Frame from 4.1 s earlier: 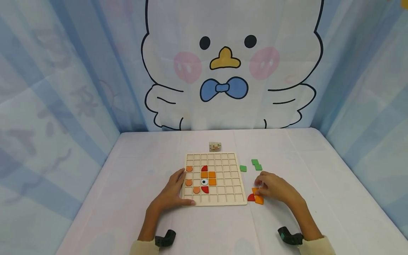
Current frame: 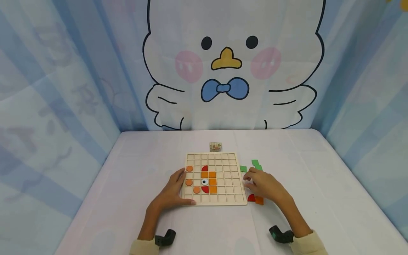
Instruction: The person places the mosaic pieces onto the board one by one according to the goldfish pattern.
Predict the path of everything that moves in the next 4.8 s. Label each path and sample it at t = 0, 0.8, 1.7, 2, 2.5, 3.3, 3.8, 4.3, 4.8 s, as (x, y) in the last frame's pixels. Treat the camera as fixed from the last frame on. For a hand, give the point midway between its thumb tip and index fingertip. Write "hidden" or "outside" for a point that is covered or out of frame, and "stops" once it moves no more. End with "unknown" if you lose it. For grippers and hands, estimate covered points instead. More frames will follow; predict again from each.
orange square tile: hidden (270, 185) (269, 184) (266, 181) (250, 176) (223, 175) (220, 175) stops
right hand: (245, 184) (268, 187) (269, 186) (266, 182) (250, 178) (224, 176) (220, 175) (221, 175) (230, 176)

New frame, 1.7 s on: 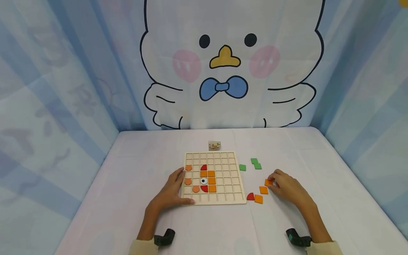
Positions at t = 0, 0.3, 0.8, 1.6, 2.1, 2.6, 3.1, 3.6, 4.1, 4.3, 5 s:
orange square tile: (268, 183) (265, 180) (249, 175) (222, 174) (219, 174) stops
right hand: (268, 184) (265, 181) (249, 177) (223, 175) (219, 174) (220, 174) (229, 175) (246, 178) (260, 188) stops

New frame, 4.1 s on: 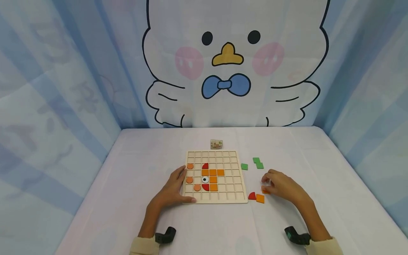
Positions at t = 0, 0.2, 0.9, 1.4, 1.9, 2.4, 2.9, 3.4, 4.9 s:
orange square tile: (265, 190) (265, 189) (263, 186) (257, 182) (245, 180) (231, 180) (222, 179) stops
right hand: (262, 187) (264, 189) (263, 188) (257, 183) (246, 181) (231, 181) (222, 180) (222, 180) (231, 178)

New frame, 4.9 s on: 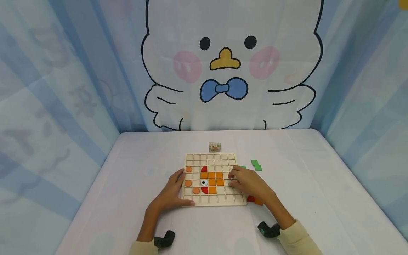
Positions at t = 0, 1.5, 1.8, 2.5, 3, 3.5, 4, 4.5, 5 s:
orange square tile: (259, 202) (258, 198) (259, 196) (251, 190) (234, 190) (223, 189) stops
right hand: (230, 181) (256, 197) (257, 196) (250, 190) (232, 191) (221, 189) (219, 190) (219, 190) (225, 184)

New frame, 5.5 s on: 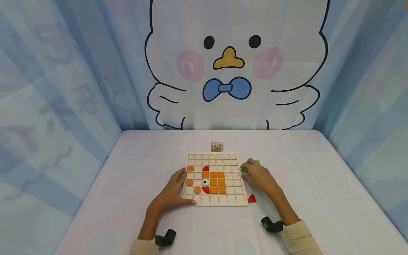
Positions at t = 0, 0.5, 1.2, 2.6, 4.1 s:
green square tile: (244, 170) (245, 169) (244, 167) (227, 161) (227, 162)
right hand: (241, 172) (244, 169) (245, 167) (227, 161) (241, 160)

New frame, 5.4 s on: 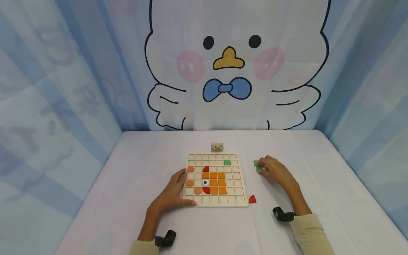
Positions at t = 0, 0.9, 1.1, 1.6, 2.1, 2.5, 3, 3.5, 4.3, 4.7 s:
green square tile: (259, 168) (254, 167) (249, 167) (235, 168) (228, 168) stops
right hand: (258, 170) (254, 168) (249, 168) (234, 168) (228, 169) (227, 169) (228, 169) (236, 165) (254, 163) (257, 163)

